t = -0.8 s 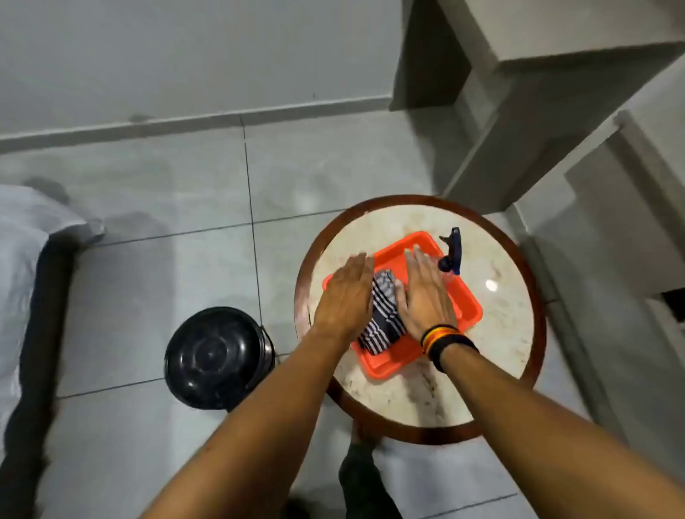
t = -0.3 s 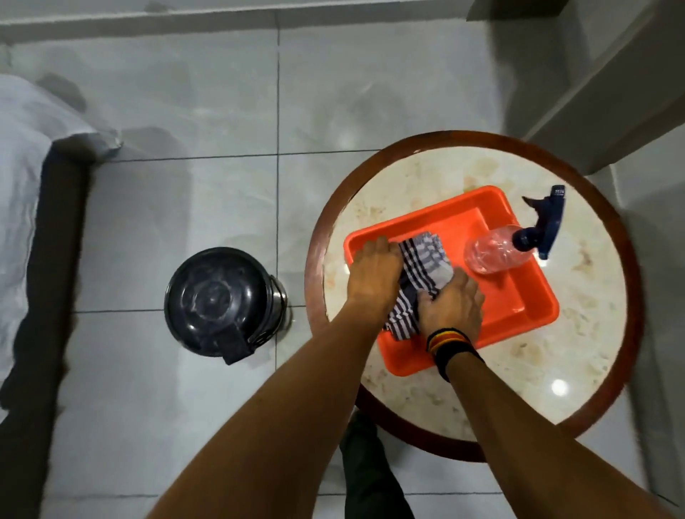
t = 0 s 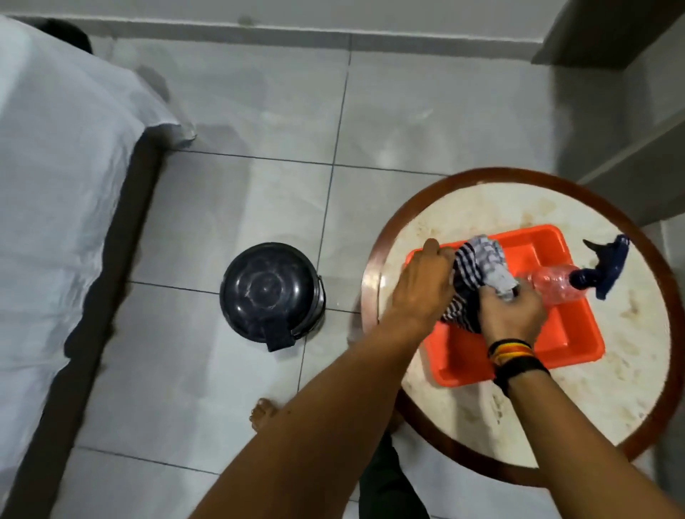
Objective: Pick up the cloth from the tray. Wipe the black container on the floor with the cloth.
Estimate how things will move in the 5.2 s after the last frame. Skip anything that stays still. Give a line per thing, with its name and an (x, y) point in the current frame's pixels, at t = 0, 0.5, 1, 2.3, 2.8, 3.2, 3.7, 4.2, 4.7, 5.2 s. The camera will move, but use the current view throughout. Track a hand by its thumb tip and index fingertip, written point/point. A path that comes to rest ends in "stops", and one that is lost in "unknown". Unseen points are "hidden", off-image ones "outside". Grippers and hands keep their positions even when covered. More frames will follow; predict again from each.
black and white striped cloth: (474, 280) (268, 280) (258, 300) (241, 285) (287, 283) (277, 279) (248, 307) (261, 260) (286, 278) (272, 305)
left hand: (443, 271)/(444, 262) (259, 289)/(255, 291) (282, 341)/(246, 335) (288, 335)/(232, 325) (292, 329)/(235, 324) (292, 331)/(234, 327) (294, 336)/(246, 346) (294, 330)/(239, 338) (256, 335)/(238, 269) (243, 330)/(248, 262)
right hand: (487, 291)/(490, 288) (290, 264)/(293, 247) (263, 288)/(261, 258) (234, 304)/(224, 293) (286, 275)/(305, 262) (268, 283)/(274, 260) (256, 334)/(235, 320) (255, 263)/(257, 247) (284, 286)/(288, 264) (258, 323)/(259, 301)

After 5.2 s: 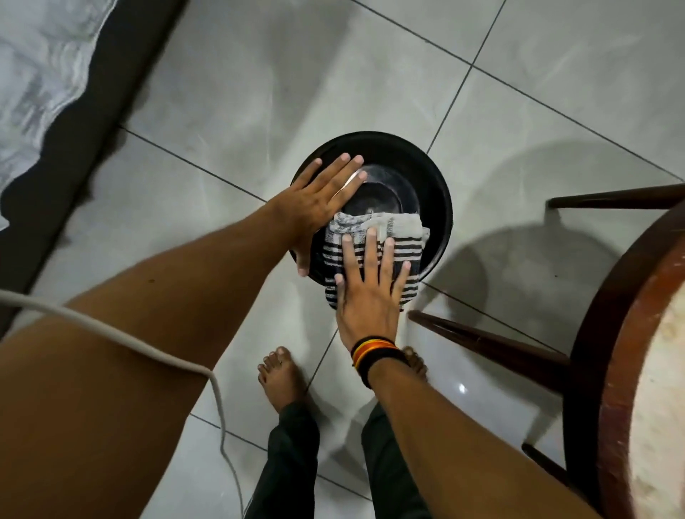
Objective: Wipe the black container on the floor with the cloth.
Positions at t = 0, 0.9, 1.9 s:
black and white striped cloth: (375, 257) (397, 260) (436, 274)
left hand: (313, 278)/(358, 168) (371, 284)/(304, 208) (411, 264)/(392, 249)
right hand: (341, 276)/(352, 240) (372, 274)/(386, 235) (459, 279)/(465, 272)

